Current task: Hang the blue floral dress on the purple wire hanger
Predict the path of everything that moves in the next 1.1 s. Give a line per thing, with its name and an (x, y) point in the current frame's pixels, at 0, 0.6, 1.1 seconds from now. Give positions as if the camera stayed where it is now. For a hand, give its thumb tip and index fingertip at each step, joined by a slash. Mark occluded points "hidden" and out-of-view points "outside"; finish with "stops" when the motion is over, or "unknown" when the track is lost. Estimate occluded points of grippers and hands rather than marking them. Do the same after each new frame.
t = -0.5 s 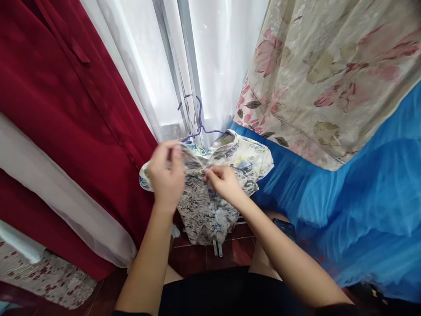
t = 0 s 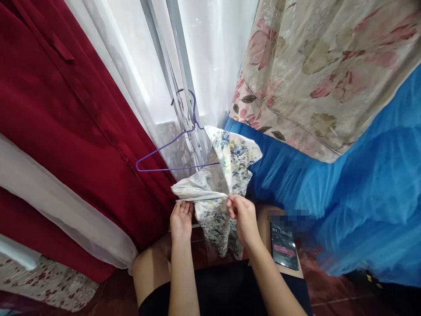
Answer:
blue floral dress: (219, 191) (237, 231) (217, 241)
left hand: (182, 199)/(182, 203) (217, 222)/(220, 209) (178, 240)/(167, 240)
right hand: (230, 196)/(227, 208) (217, 236)/(228, 250) (229, 217)/(239, 224)

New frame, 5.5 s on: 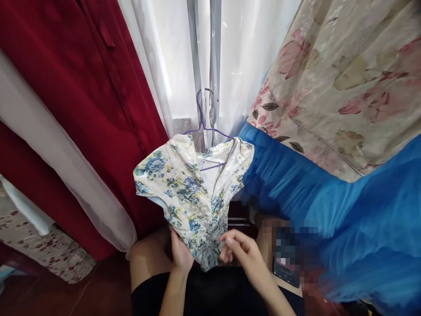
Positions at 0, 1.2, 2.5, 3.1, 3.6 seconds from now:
blue floral dress: hidden (202, 190) (220, 194) (226, 248) (245, 197)
right hand: (226, 235)/(219, 240) (205, 140)/(207, 147) (219, 212)/(223, 219) (228, 234)/(231, 240) (253, 154)/(254, 155)

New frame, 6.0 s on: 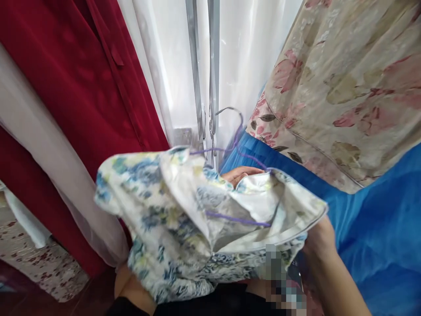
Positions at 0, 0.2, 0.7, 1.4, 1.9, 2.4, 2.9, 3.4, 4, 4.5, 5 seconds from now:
blue floral dress: hidden (221, 204) (214, 206) (212, 208) (210, 214) (213, 213) (211, 217) (222, 207) (218, 203) (214, 210) (219, 200)
purple wire hanger: hidden (235, 143) (218, 148) (218, 164) stops

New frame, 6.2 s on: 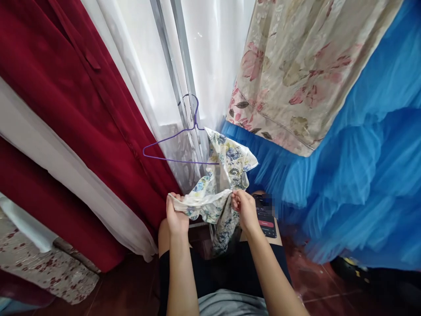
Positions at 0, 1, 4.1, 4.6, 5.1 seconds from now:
blue floral dress: (218, 189) (226, 252) hidden hidden (192, 195)
purple wire hanger: (192, 144) (192, 144) hidden hidden (175, 145)
left hand: (171, 193)/(178, 197) (193, 249)/(189, 251) unknown
right hand: (233, 191)/(232, 198) (226, 245)/(236, 244) (262, 237)/(257, 217) (242, 238)/(233, 238) (217, 212)/(218, 218)

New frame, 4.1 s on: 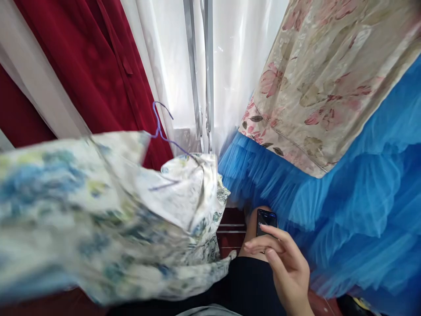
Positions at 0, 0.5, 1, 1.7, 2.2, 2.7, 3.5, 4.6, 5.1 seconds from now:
blue floral dress: hidden hidden (198, 198) (197, 199) (205, 192) (201, 197) (210, 195) (230, 205) (210, 199)
right hand: (265, 251)/(262, 230) (244, 249)/(234, 248) (220, 219)/(220, 225) (210, 202)/(210, 213) (207, 174)/(207, 183) (204, 150)/(203, 159) (199, 189)/(197, 198) (260, 156)/(264, 160) (219, 147)/(224, 149)

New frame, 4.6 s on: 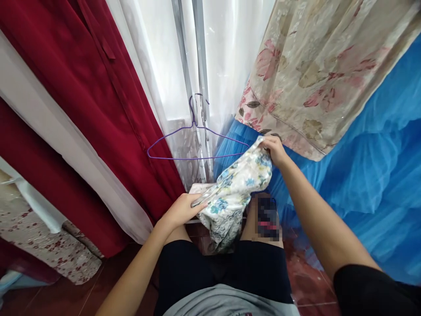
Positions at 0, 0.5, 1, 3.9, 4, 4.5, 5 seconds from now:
blue floral dress: (230, 193) (210, 189) (205, 177) (217, 189) (215, 192) (201, 189) (218, 178)
purple wire hanger: (196, 143) (196, 143) (195, 135) (208, 132) stops
left hand: (207, 204)/(199, 210) (181, 182)/(177, 187) (156, 152)/(158, 148) (202, 197)/(198, 192) (199, 201)/(196, 194) (184, 205)/(171, 200) (217, 200)/(219, 204)
right hand: (258, 143)/(263, 147) (216, 136)/(221, 137) (218, 137)/(218, 138) (257, 126)/(256, 125) (253, 143)/(255, 133) (213, 192)/(219, 202) (217, 162)/(221, 169)

